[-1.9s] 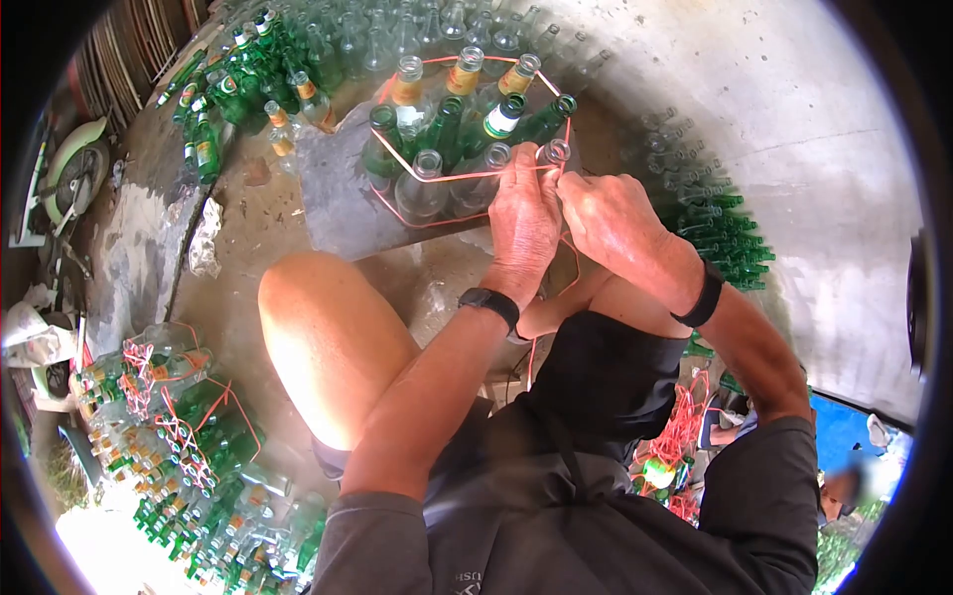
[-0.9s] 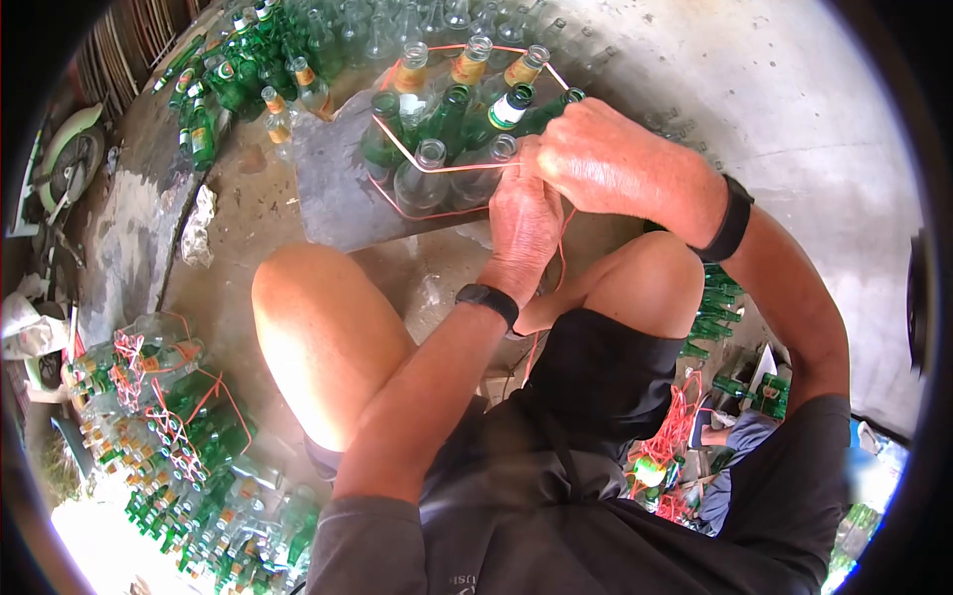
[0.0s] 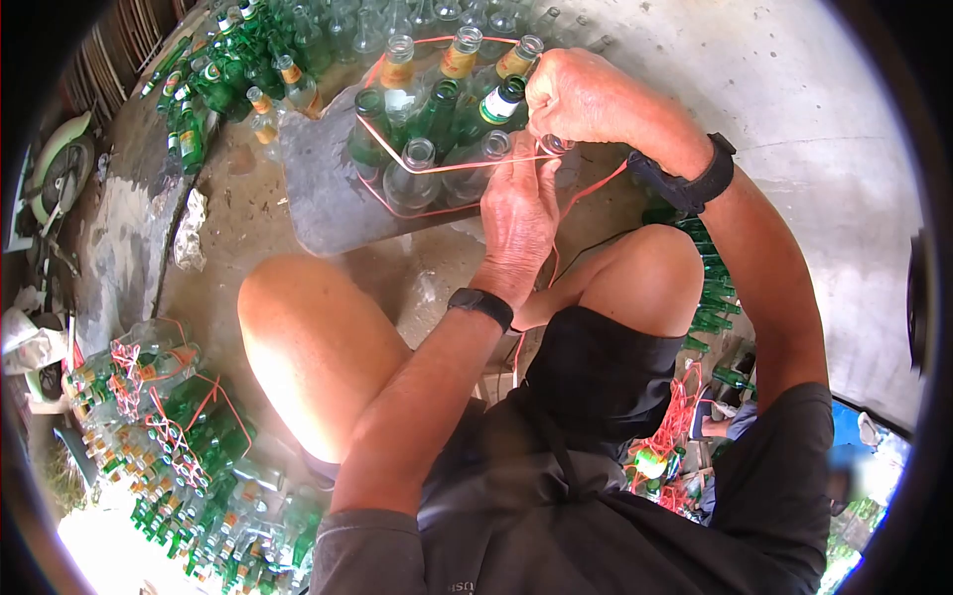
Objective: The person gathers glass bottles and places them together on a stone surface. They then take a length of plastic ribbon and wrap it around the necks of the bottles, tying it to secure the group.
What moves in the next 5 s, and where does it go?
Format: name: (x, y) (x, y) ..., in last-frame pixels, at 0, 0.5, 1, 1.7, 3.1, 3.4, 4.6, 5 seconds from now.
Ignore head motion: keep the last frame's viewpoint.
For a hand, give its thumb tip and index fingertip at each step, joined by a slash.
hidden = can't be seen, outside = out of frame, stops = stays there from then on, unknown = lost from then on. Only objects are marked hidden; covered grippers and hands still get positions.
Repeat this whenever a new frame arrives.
left hand: (550, 164)/(534, 135) (554, 160)/(537, 132) (553, 160)/(537, 133) (543, 168)/(531, 139) (521, 175)/(509, 179) (514, 175)/(498, 183) (497, 175)/(493, 191) (501, 170)/(500, 187)
right hand: (546, 120)/(557, 119) (567, 113)/(586, 123) (586, 132)/(582, 128) (575, 187)/(580, 189) (592, 155)/(579, 150) (544, 128)/(531, 127) (547, 141)/(539, 136) (543, 135)/(542, 126)

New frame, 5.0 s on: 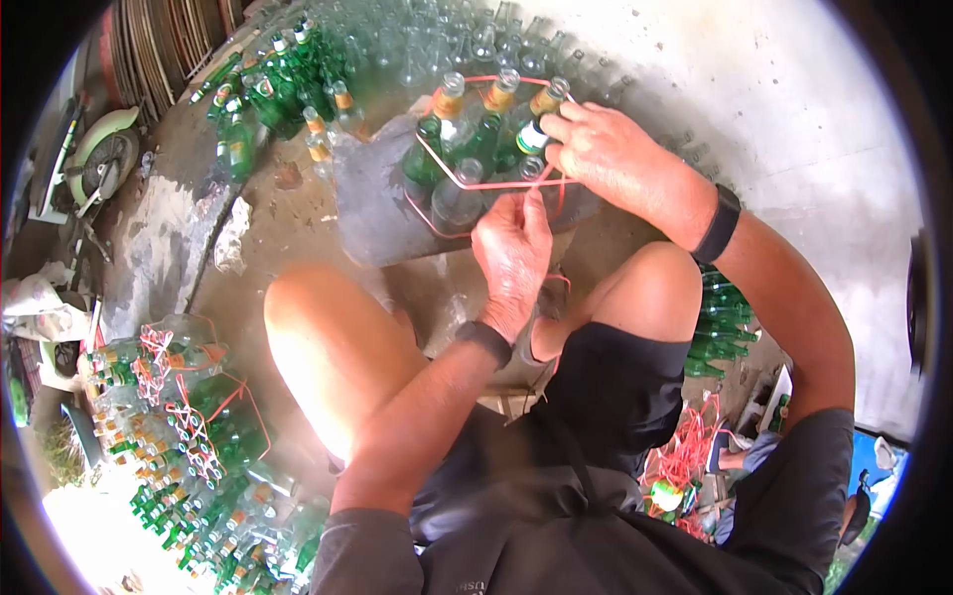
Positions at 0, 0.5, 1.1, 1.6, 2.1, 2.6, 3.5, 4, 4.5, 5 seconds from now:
pink-red plastic ribbon: (533, 183) (537, 184) (542, 183) (543, 183) (554, 182) stops
left hand: (535, 191)/(533, 208) (542, 192)/(544, 207) (543, 190)/(548, 207) (549, 190)/(555, 201) (557, 189)/(560, 204) (558, 192)/(561, 206) (559, 191)/(565, 204) (559, 189)/(568, 202) stops
right hand: (570, 162)/(569, 155) (574, 157)/(574, 148) (579, 145)/(579, 140) (581, 159)/(591, 144) (586, 145)/(591, 135) (582, 127)/(584, 117) (558, 108)/(559, 104) (550, 109)/(550, 103) stops

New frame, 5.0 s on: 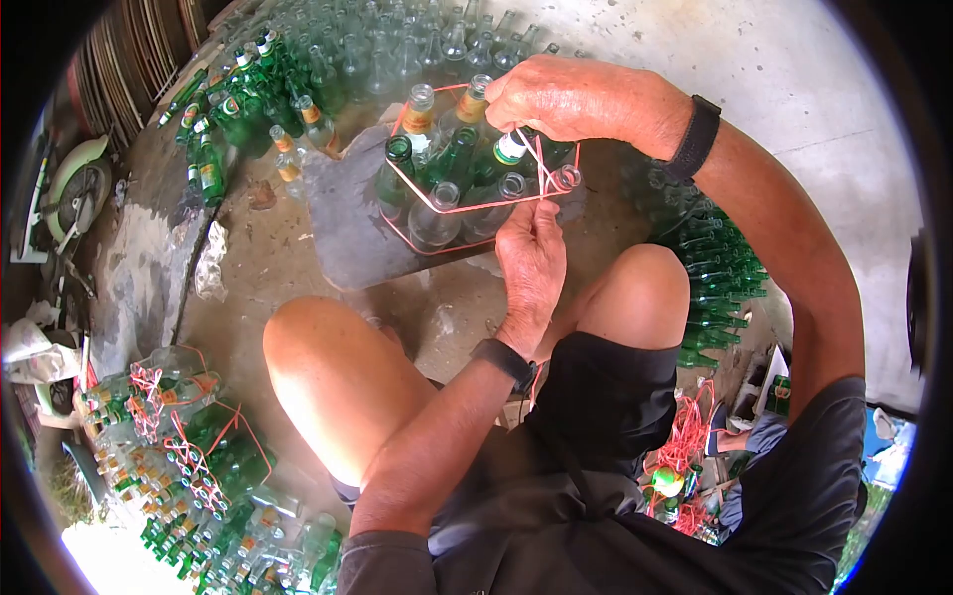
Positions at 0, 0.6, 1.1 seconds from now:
right hand: (521, 119)/(528, 116) (504, 116)/(506, 109) (502, 127)/(501, 121)

